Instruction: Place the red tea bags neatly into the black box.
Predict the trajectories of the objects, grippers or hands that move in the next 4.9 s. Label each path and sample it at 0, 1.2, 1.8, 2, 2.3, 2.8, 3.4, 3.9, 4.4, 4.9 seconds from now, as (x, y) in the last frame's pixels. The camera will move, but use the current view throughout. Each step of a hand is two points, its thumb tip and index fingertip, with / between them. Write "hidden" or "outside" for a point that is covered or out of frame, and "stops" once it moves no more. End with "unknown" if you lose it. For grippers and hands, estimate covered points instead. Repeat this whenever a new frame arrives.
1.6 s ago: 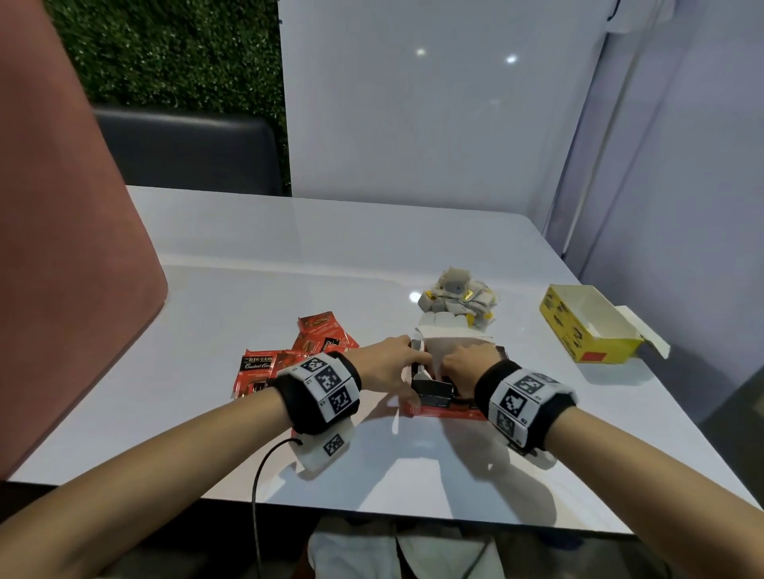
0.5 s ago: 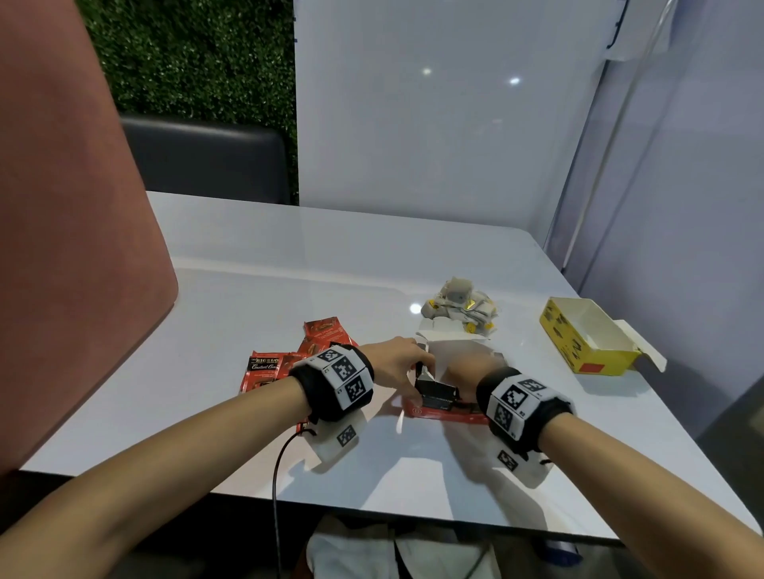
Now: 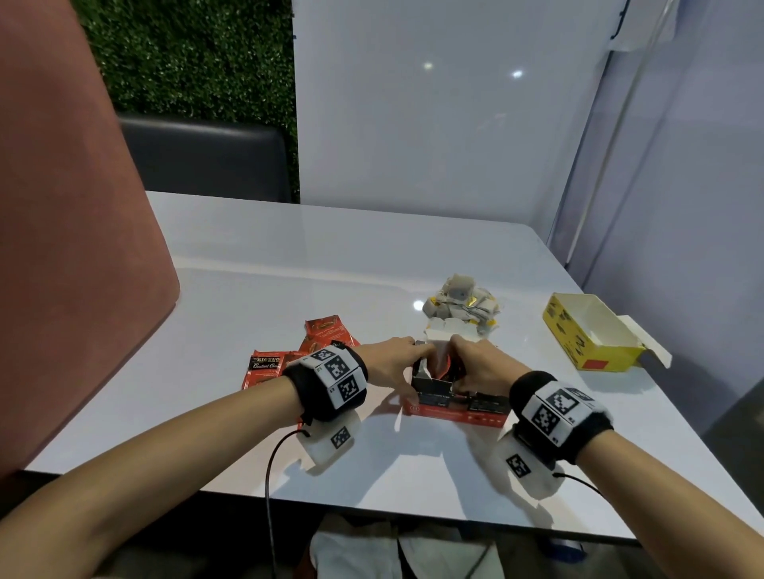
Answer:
bunch of red tea bags: hidden hidden (302, 376) (300, 375) (313, 374) (329, 376) (338, 325) (353, 328) (361, 337) (364, 357)
left hand: (420, 400)/(431, 364) (414, 390)/(420, 306) (274, 384)/(263, 377) (289, 410)/(291, 348) (283, 422)/(310, 354) (312, 384)/(311, 367) (295, 324)/(301, 324) (305, 339)/(317, 346) (316, 366)/(330, 356) (321, 364)/(334, 338)
right hand: (449, 385)/(450, 356) (448, 361)/(442, 363) (327, 379)/(335, 370) (316, 402)/(322, 357) (337, 421)/(333, 360) (347, 387)/(319, 356) (361, 330)/(357, 328) (381, 331)/(380, 334) (394, 318)/(387, 313) (400, 348)/(388, 336)

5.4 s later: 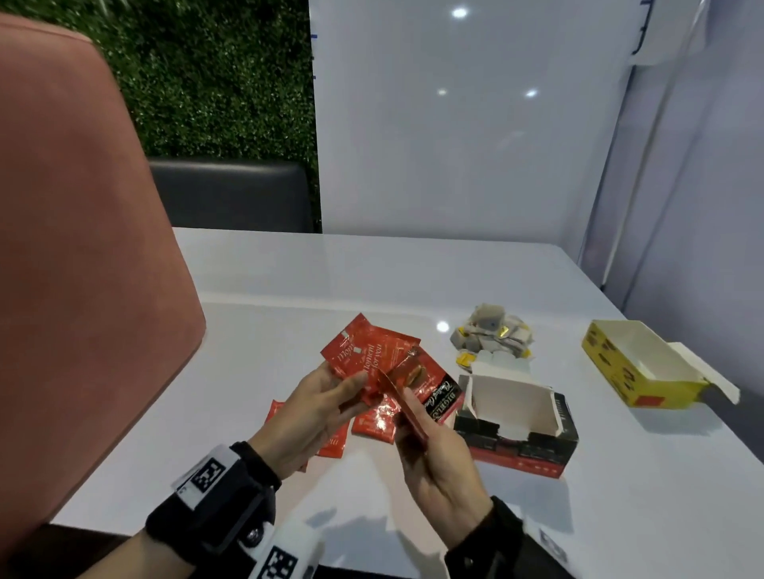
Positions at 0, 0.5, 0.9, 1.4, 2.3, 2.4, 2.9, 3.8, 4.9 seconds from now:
bunch of red tea bags: (388, 368) (386, 382) (394, 385) (389, 400) (387, 393) (390, 385) (377, 391) (370, 415) (357, 416)
left hand: (364, 373)/(375, 359) (340, 377)/(350, 373) (372, 403)/(382, 404) (358, 414)/(365, 411) (371, 392)/(366, 372) (361, 380)/(358, 368) (357, 388)/(359, 391) (404, 355)/(392, 416) (386, 409)/(402, 391)
right hand: (402, 394)/(393, 391) (422, 407)/(412, 400) (409, 378)/(400, 377) (425, 410)/(424, 411) (417, 394)/(421, 365) (430, 384)/(438, 358) (406, 393)/(413, 366) (370, 397)/(370, 379) (357, 454)/(314, 365)

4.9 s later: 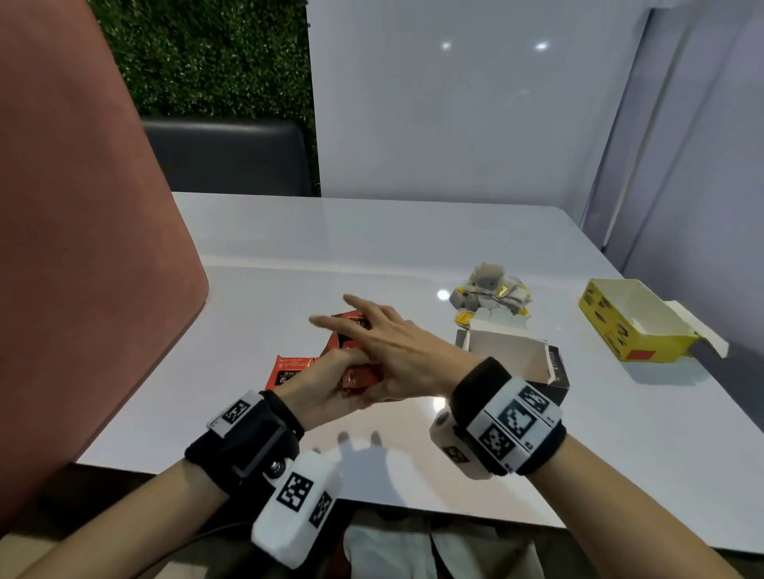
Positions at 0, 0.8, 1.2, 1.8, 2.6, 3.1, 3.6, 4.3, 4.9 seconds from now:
bunch of red tea bags: (358, 365) (356, 365) (410, 331) (507, 366) (478, 355) (478, 349) (478, 349) (478, 349) hidden
bunch of red tea bags: (291, 371) (291, 371) (291, 371) (291, 371) (291, 371) (291, 371) (323, 383) (317, 377) (381, 340)
left hand: (386, 358)/(401, 341) (382, 383)/(399, 366) (417, 375)/(431, 344) (476, 387)/(454, 306) (469, 396)/(451, 308) (407, 355)/(395, 293) (295, 416)/(309, 339) (299, 392)/(298, 365) (333, 340)/(334, 328)
right hand: (359, 399)/(316, 316) (362, 410)/(334, 337) (416, 337)/(395, 316) (500, 371)/(484, 360) (490, 372)/(475, 371) (503, 336)/(508, 334) (353, 370)/(366, 334) (322, 367)/(333, 352) (420, 329)/(424, 334)

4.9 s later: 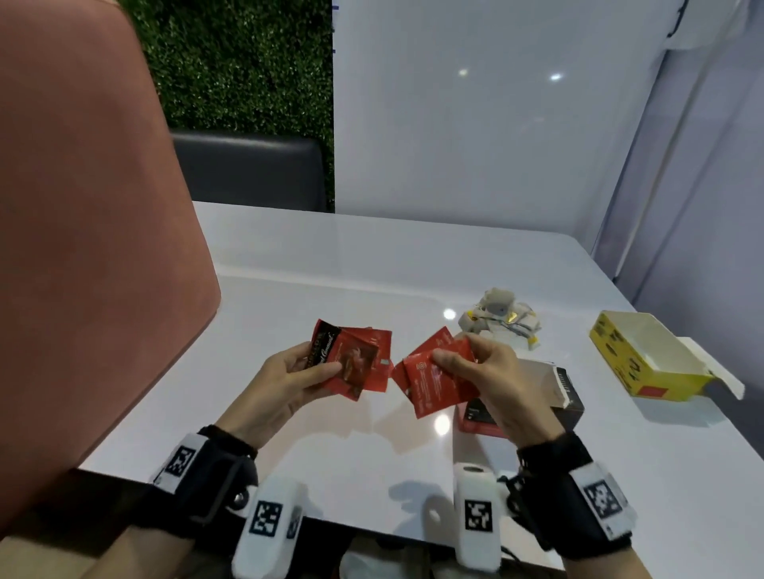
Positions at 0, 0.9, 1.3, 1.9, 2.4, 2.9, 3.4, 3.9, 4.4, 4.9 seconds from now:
bunch of red tea bags: (394, 367) (388, 421) (372, 389) (390, 385) (390, 377) (415, 403) (400, 408) (406, 386) (406, 376) (392, 372)
left hand: (344, 361)/(344, 348) (378, 386)/(381, 393) (372, 383)/(378, 351) (382, 346)/(406, 366) (373, 349)/(382, 361) (400, 376)/(400, 386) (398, 378)/(400, 383) (389, 346)/(395, 379) (389, 385)/(397, 343) (407, 362)/(419, 358)
right hand: (430, 355)/(434, 360) (444, 413)/(452, 416) (472, 361)/(480, 357) (415, 392)/(415, 389) (491, 362)/(486, 366) (454, 396)/(454, 357) (446, 394)/(437, 390) (417, 360)/(424, 359) (402, 373)/(411, 345) (398, 379)/(400, 321)

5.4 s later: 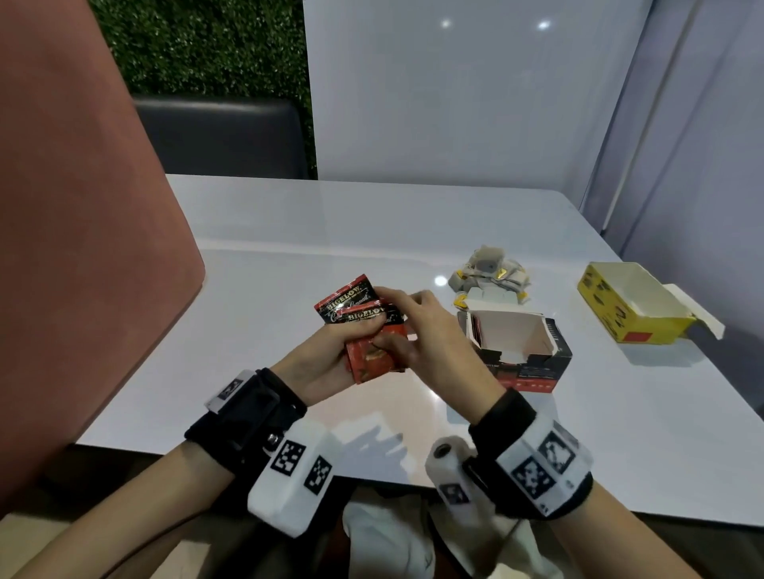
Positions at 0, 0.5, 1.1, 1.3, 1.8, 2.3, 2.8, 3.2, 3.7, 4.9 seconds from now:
bunch of red tea bags: (366, 331) (380, 358) (379, 378) (417, 348) (522, 338) (489, 337) stops
bunch of red tea bags: (344, 301) (344, 301) (344, 301) (344, 301) (344, 301) (344, 301) (344, 301) (344, 301) (359, 317) (456, 282)
left hand: (386, 319)/(407, 315) (410, 357)/(419, 349) (405, 399)/(416, 389) (426, 397)/(438, 367) (487, 371)/(453, 279) (477, 367)/(453, 285) (475, 370)/(471, 316) (439, 342)/(429, 283) (337, 326)/(373, 301) (393, 334)/(391, 309)
right hand: (376, 330)/(372, 281) (382, 399)/(357, 306) (382, 426)/(348, 328) (421, 360)/(392, 317) (514, 333)/(501, 327) (512, 337)/(488, 334) (506, 358)/(471, 344) (511, 329)/(513, 334) (396, 350)/(393, 342) (468, 306)/(480, 277)

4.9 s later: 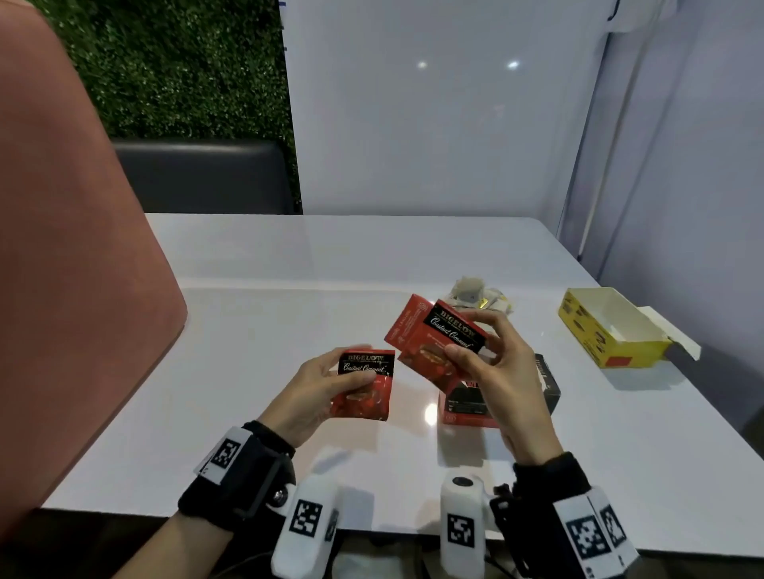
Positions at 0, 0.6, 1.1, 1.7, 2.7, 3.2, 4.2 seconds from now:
bunch of red tea bags: (406, 358) (368, 382) (382, 354) (389, 375) (458, 350) (524, 375) (489, 378)
left hand: (375, 374)/(374, 348) (366, 344)/(392, 366) (378, 341)/(387, 330) (401, 361)/(392, 326) (431, 344)/(401, 272) (477, 409)/(436, 312) (458, 408)/(446, 324)
right hand: (448, 344)/(458, 314) (422, 383)/(412, 383) (412, 358)/(405, 345) (401, 346)/(396, 313) (457, 332)/(446, 311) (510, 342)/(498, 341) (503, 377)/(494, 383)

